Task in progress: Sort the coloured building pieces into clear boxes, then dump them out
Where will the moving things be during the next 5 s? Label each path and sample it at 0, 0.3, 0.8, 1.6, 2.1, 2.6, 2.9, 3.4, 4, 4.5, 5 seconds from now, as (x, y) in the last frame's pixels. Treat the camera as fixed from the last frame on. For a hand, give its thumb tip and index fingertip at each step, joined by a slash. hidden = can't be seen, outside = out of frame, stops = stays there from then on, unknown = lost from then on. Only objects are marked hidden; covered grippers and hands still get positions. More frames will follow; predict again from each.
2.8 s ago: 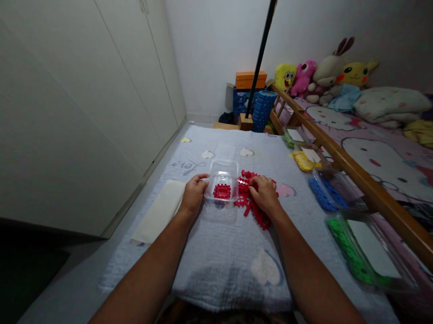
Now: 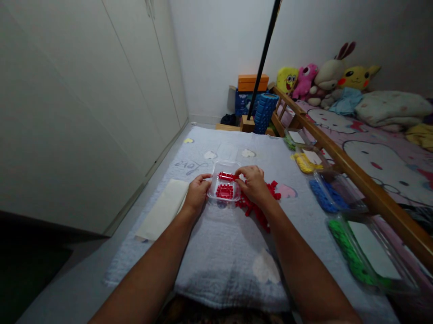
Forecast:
small red building piece: hidden hidden hidden (242, 175) (229, 178) (227, 181) (227, 181) (227, 181) hidden hidden hidden
small red building piece: hidden hidden hidden hidden hidden hidden hidden (248, 180) (220, 179) (220, 182) hidden
right hand: (237, 179)/(234, 177) (235, 180)/(230, 181) (250, 183)/(247, 183) (243, 178)/(241, 175) (230, 179)/(227, 180) (248, 178)/(245, 177) (243, 189)/(242, 182) (249, 181)/(246, 178) (224, 178)/(220, 180) (243, 174)/(237, 170) (243, 207)/(243, 193)

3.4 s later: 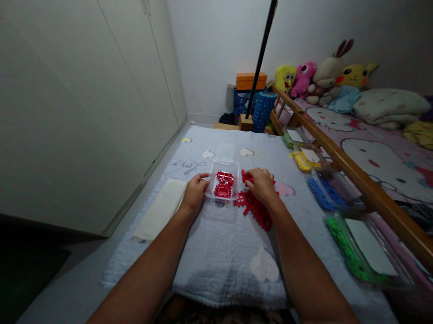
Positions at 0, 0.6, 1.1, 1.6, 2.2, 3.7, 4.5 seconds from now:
small red building piece: (246, 179) (218, 178) (218, 181) hidden hidden hidden hidden
flat red toothed piece: (239, 201) (239, 201) (239, 201) (241, 200) (251, 186) (221, 188) hidden
flat red toothed piece: hidden hidden hidden hidden hidden (256, 207) (252, 192)
right hand: (247, 180)/(244, 177) (221, 178)/(218, 179) (240, 173)/(235, 169) (242, 206)/(242, 192) (249, 186)/(252, 175) (259, 213)/(258, 208) (250, 196)/(255, 194)

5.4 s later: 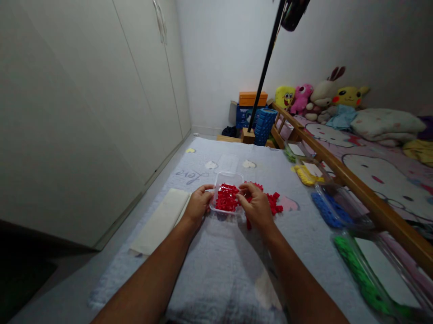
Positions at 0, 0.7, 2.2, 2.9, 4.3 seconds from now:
flat red toothed piece: hidden (252, 202) (229, 201) (228, 202) hidden
right hand: (238, 195)/(236, 192) (255, 196)/(251, 196) (234, 201)/(232, 201) (257, 209)/(254, 206) (254, 199)/(252, 200)

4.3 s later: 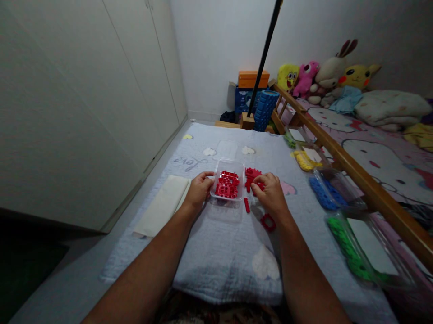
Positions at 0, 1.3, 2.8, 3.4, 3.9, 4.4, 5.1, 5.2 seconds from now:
red toothed building piece: (256, 185) (226, 175) (229, 178) hidden hidden hidden hidden hidden
short red bar: hidden hidden hidden (250, 181) (255, 175) (228, 173) (229, 176) hidden
right hand: (253, 184)/(251, 185) (228, 174)/(227, 175) (248, 188)/(246, 185) (249, 184)/(247, 182) (255, 177)/(251, 175) (231, 174)/(228, 175) (250, 173)/(246, 173) (252, 179)/(249, 178)

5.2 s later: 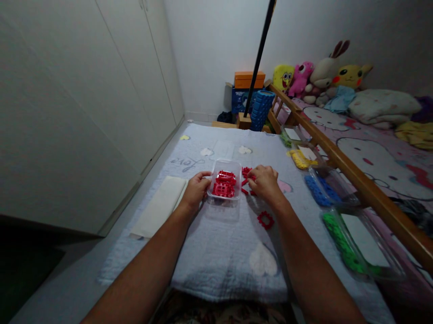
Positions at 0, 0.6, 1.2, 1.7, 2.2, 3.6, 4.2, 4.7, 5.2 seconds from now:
short red bar: (245, 192) (253, 176) (225, 174) (225, 178) hidden hidden hidden hidden hidden
short red bar: (244, 182) (244, 182) (244, 182) (244, 182) (244, 182) (227, 173) (226, 176) hidden hidden
short red bar: hidden hidden hidden hidden hidden hidden hidden (251, 177) (237, 165)
right hand: (249, 178)/(246, 178) (251, 177)/(251, 176) (229, 172)/(227, 176) (251, 171)/(247, 171) (247, 182)/(243, 180) (233, 169)/(229, 170) (253, 173)/(253, 171) (251, 176)/(250, 177) (242, 168)/(238, 167)

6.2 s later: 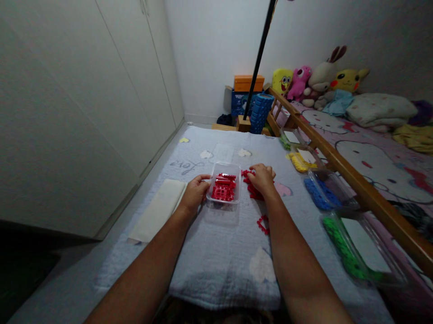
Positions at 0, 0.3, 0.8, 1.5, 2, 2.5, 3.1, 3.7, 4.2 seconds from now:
small red building piece: hidden (248, 172) (231, 171) (227, 173) stops
small red block: hidden hidden hidden hidden (244, 172) (246, 164) (235, 169) (234, 174) (234, 174)
right hand: (250, 173)/(249, 170) (247, 175)/(246, 172) (232, 172)/(231, 169) (247, 166)/(243, 163) (243, 177)/(240, 171) (245, 167)/(242, 162) (238, 172)/(232, 171) (260, 169)/(256, 166) (251, 190)/(254, 188)

